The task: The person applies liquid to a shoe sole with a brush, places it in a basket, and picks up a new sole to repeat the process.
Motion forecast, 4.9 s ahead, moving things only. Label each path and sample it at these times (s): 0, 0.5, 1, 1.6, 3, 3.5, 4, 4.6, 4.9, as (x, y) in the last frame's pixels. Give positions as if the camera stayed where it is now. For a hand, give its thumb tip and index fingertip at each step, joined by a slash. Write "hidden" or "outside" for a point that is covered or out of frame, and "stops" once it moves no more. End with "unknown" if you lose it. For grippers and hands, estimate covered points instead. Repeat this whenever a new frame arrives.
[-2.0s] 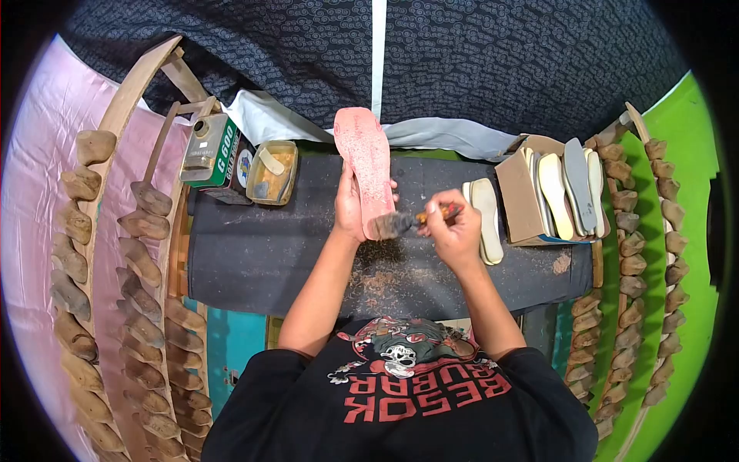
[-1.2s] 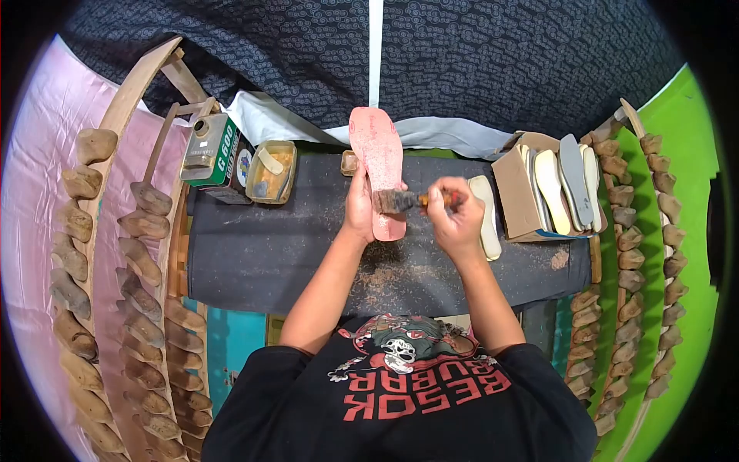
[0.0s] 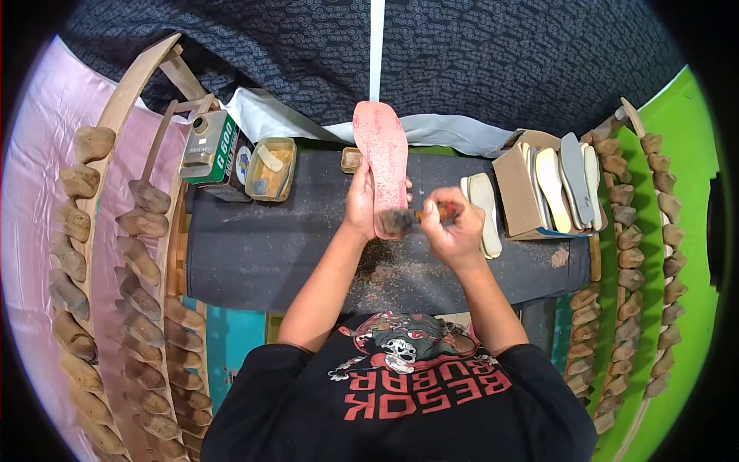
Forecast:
pink and cream shoe sole: (386, 169) (386, 166) (395, 168) (396, 174) (388, 175) (391, 176) (390, 176) (329, 216) (300, 228)
brush with orange handle: (417, 216) (433, 213) (443, 190) (444, 191) (442, 201) (445, 205) (425, 217) (400, 153) (381, 160)
left hand: (361, 157)/(399, 160) (360, 156)/(396, 154) (358, 157)/(394, 147) (367, 161)/(405, 158) (349, 165)/(386, 154) (354, 165)/(388, 155) (366, 167)/(401, 165) (309, 207)/(331, 195) (279, 224)/(302, 211)
right hand: (428, 203)/(433, 204) (444, 201)/(449, 201) (455, 184)/(460, 183) (455, 182)/(461, 182) (454, 197)/(460, 196) (458, 200)/(464, 199) (437, 205)/(442, 205) (417, 145)/(411, 151) (393, 146)/(392, 155)

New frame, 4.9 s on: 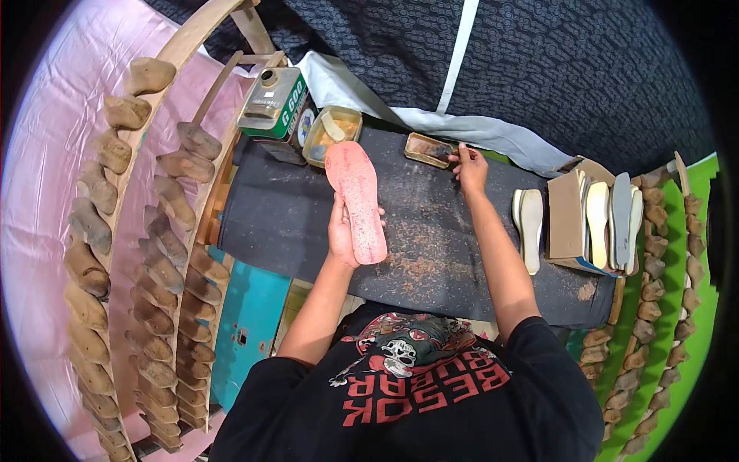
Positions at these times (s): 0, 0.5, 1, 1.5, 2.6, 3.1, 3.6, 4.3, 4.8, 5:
pink and cream shoe sole: (359, 202) (413, 196) (473, 251) (468, 255) (333, 347) (325, 381) (341, 392) (333, 394) (329, 379) (331, 379)
left hand: (338, 194)/(365, 186) (388, 180)/(423, 186) (465, 227)/(483, 255) (470, 236)/(484, 245) (270, 403)/(283, 385) (289, 428)/(297, 421) (318, 438)/(321, 427) (313, 427)/(306, 416) (314, 405)/(305, 395) (316, 402)/(306, 392)
right hand: (461, 143)/(458, 151) (500, 217)/(489, 216) (552, 213)/(517, 192) (535, 197)/(513, 204) (335, 345)/(327, 355) (302, 377)/(320, 386) (314, 386)/(323, 388) (328, 402)/(325, 395) (330, 381)/(318, 379) (331, 381)/(319, 377)

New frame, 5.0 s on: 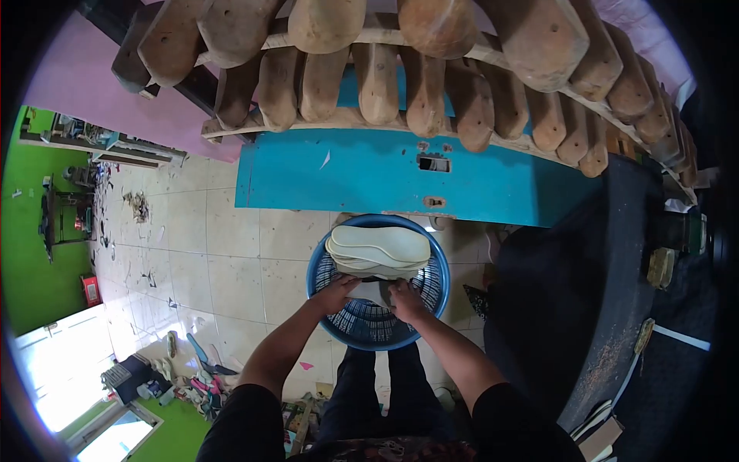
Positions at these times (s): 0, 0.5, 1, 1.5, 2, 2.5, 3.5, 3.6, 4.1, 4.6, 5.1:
left hand: (351, 301)/(361, 280) (351, 295)/(360, 280) (369, 314)/(362, 294) (374, 313)/(363, 294) (363, 325)/(364, 306) (346, 338)/(347, 321) (388, 348)/(389, 344) (421, 352)/(418, 349) (573, 414)/(572, 409) (608, 399)/(606, 399) (600, 424)/(598, 420)
right hand: (392, 308)/(390, 289) (395, 314)/(390, 295) (390, 321)/(390, 303) (385, 320)/(391, 300) (401, 325)/(404, 307) (451, 369)/(459, 352) (472, 417)/(480, 410) (486, 415)/(492, 407) (559, 434)/(562, 427) (592, 433)/(594, 428) (592, 442)/(596, 441)

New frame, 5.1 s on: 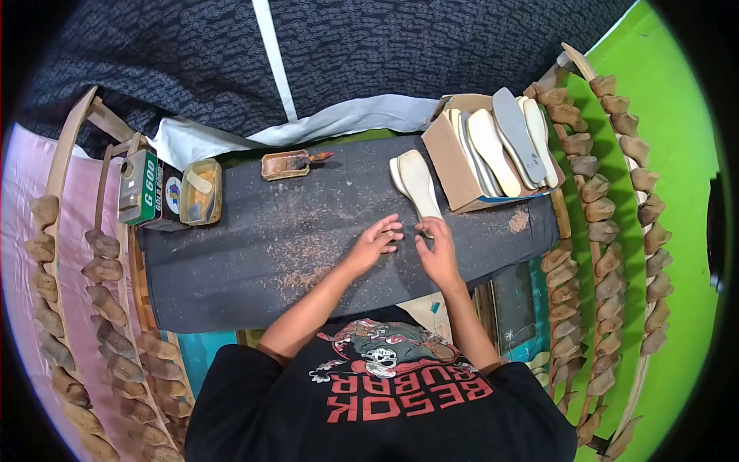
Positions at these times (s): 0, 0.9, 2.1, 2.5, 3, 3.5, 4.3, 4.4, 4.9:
brush with orange handle: (307, 159) (307, 159) (307, 159) (300, 159) (309, 154) (304, 152) (304, 153) (305, 148) (349, 162)
pink and cream shoe sole: (421, 191) (425, 189) (327, 235) (318, 237) (327, 237) (335, 235) (338, 234) (336, 234) (328, 220)
left hand: (393, 232)/(397, 219) (422, 203)/(408, 186) (308, 224)/(334, 216) (299, 230)/(322, 221) (309, 230)/(331, 220) (316, 228)/(337, 220) (320, 227)/(343, 219) (317, 227)/(340, 218) (304, 212)/(334, 204)
right hand: (420, 240)/(422, 228) (434, 228)/(436, 207) (334, 177)/(339, 170) (301, 151)/(299, 151) (308, 146)/(309, 146) (301, 146)/(305, 145) (297, 148)/(305, 146) (302, 139)/(306, 141) (365, 151)/(360, 155)

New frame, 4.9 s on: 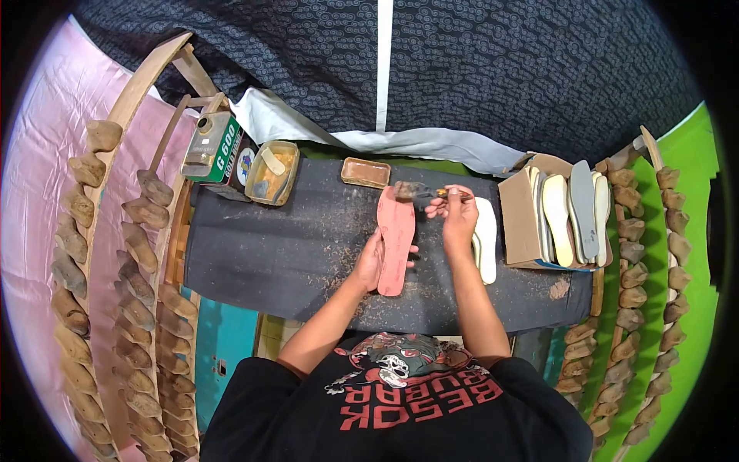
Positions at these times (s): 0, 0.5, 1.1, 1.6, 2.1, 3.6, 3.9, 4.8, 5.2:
brush with orange handle: (433, 192) (432, 202) (445, 199) (438, 216) (434, 222) (450, 203) (443, 198) (410, 208) (409, 159)
left hand: (378, 227)/(408, 227) (386, 230)/(415, 236) (384, 232)/(414, 236) (381, 230)/(412, 234) (380, 229)/(411, 233) (378, 231)/(411, 239) (382, 232)/(413, 239) (376, 232)/(408, 240) (374, 240)/(405, 245)
right hand: (454, 188)/(448, 189) (446, 199)/(443, 196) (460, 197)/(458, 194) (450, 211)/(449, 209) (446, 212)/(443, 211) (465, 203)/(466, 197) (453, 194)/(453, 191) (418, 205)/(421, 199) (417, 155)/(419, 154)

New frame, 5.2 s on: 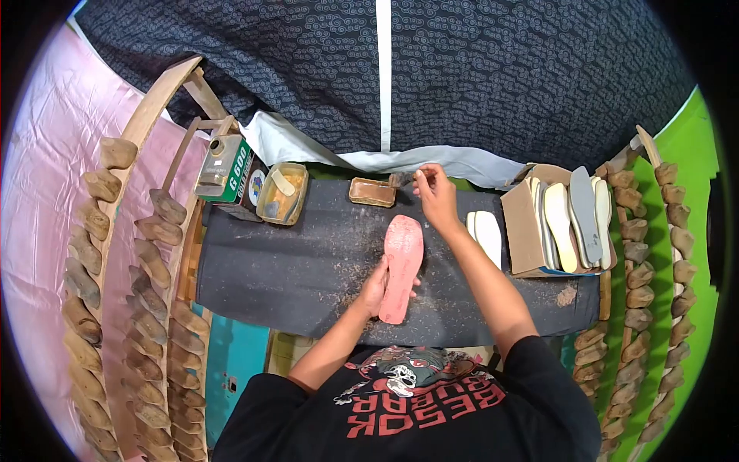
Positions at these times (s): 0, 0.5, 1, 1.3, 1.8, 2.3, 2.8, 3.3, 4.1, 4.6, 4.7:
brush with orange handle: (413, 177) (388, 183) (406, 173) (405, 219) (414, 240) (403, 239) (396, 237) (395, 245) (419, 245) (416, 251) (427, 226)
pink and cream shoe sole: (401, 268) (381, 271) (381, 262) (382, 253) stops
left hand: (382, 255)/(412, 259) (362, 261)/(391, 263) (362, 251)/(393, 252) (360, 239)/(391, 234) (365, 235)/(397, 232) (363, 242)/(396, 238) (358, 241)/(390, 235) (353, 237)/(387, 231) (360, 237)/(393, 233) (360, 235)/(393, 234) (363, 237)/(397, 239)
right hand: (420, 173)/(422, 171) (389, 175)/(393, 177) (413, 165)/(414, 168) (421, 208)/(419, 206) (426, 234)/(429, 229) (412, 236)/(416, 230) (405, 231)/(409, 226) (401, 241)/(405, 236) (432, 237)/(433, 234) (426, 242)/(429, 239) (437, 221)/(439, 219)

